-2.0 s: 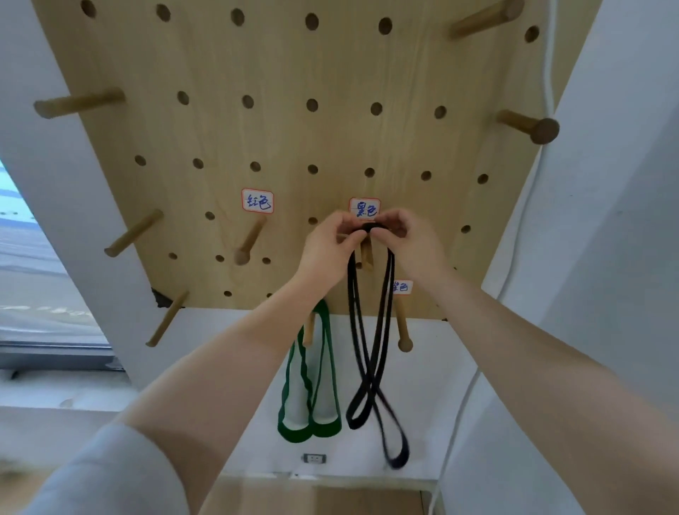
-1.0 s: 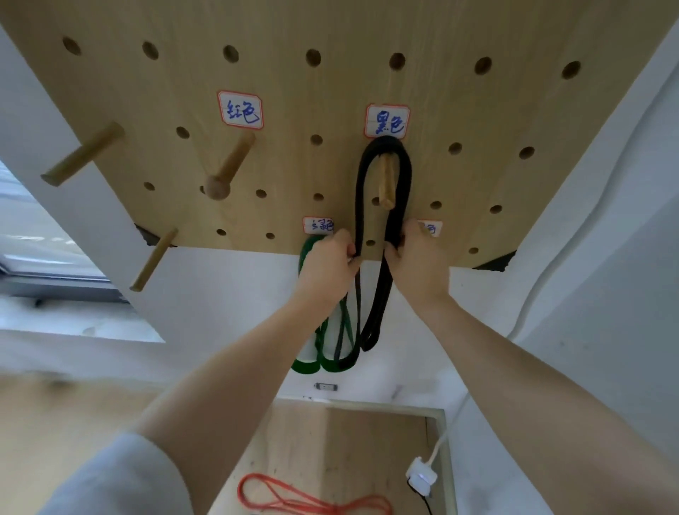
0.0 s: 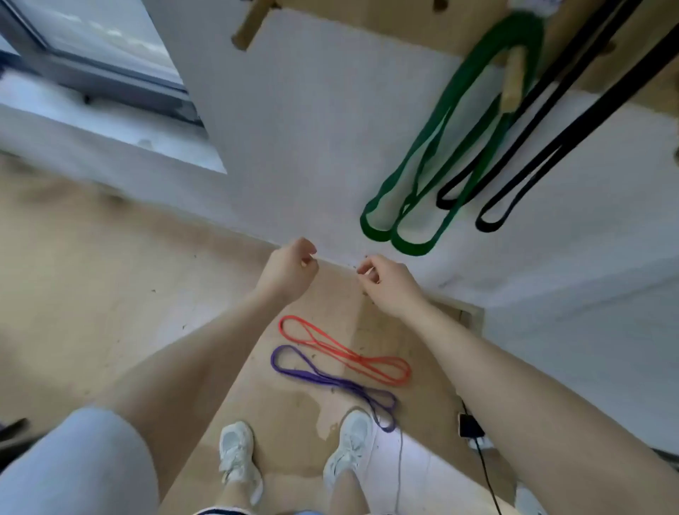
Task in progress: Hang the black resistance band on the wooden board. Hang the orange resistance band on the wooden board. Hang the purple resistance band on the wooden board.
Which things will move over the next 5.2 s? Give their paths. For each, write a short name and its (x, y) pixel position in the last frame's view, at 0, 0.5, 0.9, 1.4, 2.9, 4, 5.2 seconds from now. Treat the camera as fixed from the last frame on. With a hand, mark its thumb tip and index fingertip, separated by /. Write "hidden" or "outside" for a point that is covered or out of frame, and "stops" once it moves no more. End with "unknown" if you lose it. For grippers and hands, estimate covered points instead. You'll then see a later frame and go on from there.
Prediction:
orange resistance band: (345, 351) (345, 351) (331, 338) (321, 330) (434, 249) (421, 70) hidden
left hand: (309, 261)/(314, 254) (269, 334)/(270, 331) (285, 328)/(280, 331) (305, 310)/(300, 308) outside outside (267, 365)/(268, 362)
right hand: (357, 272)/(357, 273) (301, 336)/(304, 336) (302, 320)/(305, 312) (310, 315)/(312, 314) outside outside (297, 358)/(298, 358)

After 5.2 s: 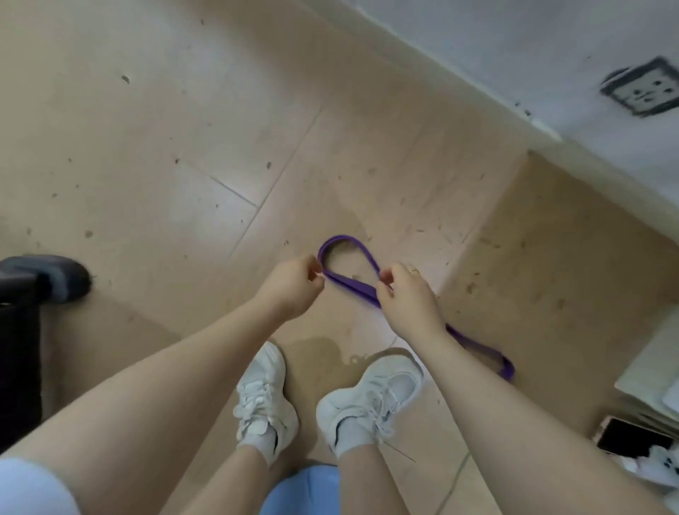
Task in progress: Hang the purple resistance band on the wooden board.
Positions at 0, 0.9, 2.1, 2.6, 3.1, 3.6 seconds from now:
purple resistance band: (387, 301) (431, 285) hidden hidden hidden hidden
left hand: (317, 273)/(319, 267) (395, 252)/(376, 233) unknown
right hand: (382, 277)/(381, 274) (447, 235)/(456, 225) unknown

